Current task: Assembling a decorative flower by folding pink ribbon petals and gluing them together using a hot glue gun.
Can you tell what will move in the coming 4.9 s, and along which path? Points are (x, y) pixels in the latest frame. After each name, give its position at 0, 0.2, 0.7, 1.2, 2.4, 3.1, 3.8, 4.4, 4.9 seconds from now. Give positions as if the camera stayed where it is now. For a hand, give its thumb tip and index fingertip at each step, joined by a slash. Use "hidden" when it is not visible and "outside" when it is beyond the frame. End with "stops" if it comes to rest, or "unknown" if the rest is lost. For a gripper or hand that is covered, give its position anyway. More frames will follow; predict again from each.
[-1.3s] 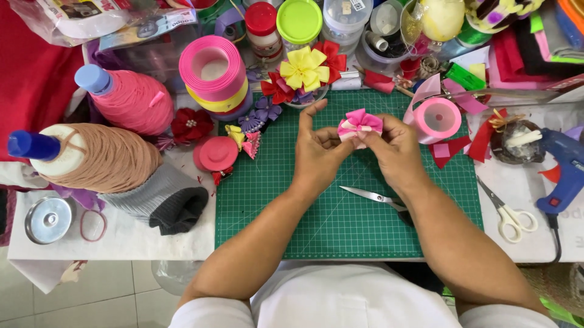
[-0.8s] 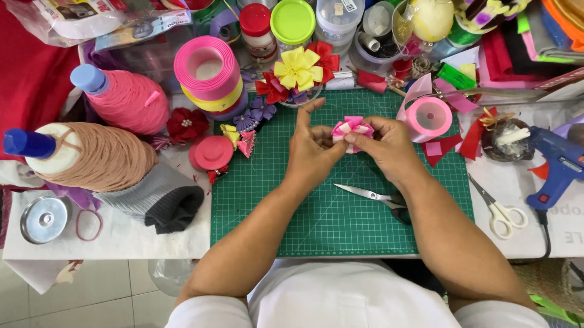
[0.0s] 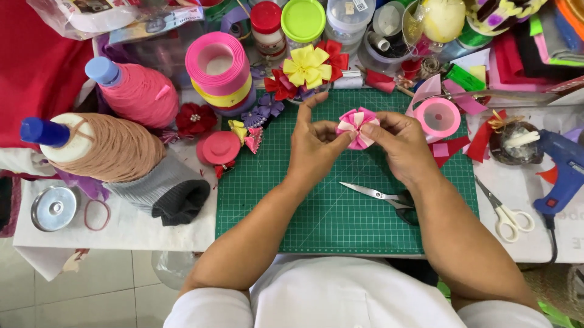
pink and cream ribbon flower: (358, 128) (358, 126) (351, 126) (353, 132) (357, 142) (357, 135) (355, 127) stops
left hand: (352, 135)/(326, 96) (355, 134)/(327, 97) (352, 128)/(319, 95) (352, 134)/(323, 94) (353, 148)/(346, 100) (351, 139)/(327, 98) (346, 128)/(324, 97) (342, 117)/(345, 110) (349, 120)/(348, 112)
right hand: (356, 125)/(361, 121) (357, 125)/(362, 122) (355, 124)/(359, 117) (360, 126)/(364, 109) (350, 137)/(351, 131) (353, 126)/(353, 121) (355, 123)/(358, 118) (365, 119)/(381, 118) (361, 121)/(378, 115)

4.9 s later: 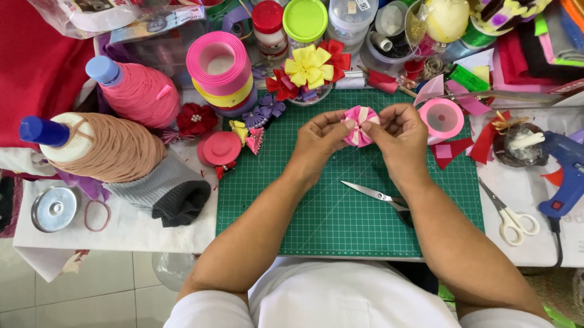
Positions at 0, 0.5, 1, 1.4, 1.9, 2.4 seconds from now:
solid pink ribbon flower: hidden hidden hidden (356, 117) (337, 113) (349, 116)
left hand: (352, 121)/(351, 113) (349, 130)/(339, 103) (351, 132)/(337, 99) (339, 114)/(343, 106) (326, 111)/(328, 106) (341, 118)/(337, 112)
right hand: (364, 122)/(381, 116) (359, 128)/(370, 111) (362, 125)/(372, 116) (364, 122)/(373, 121) (372, 119)/(380, 117) (362, 124)/(367, 108)

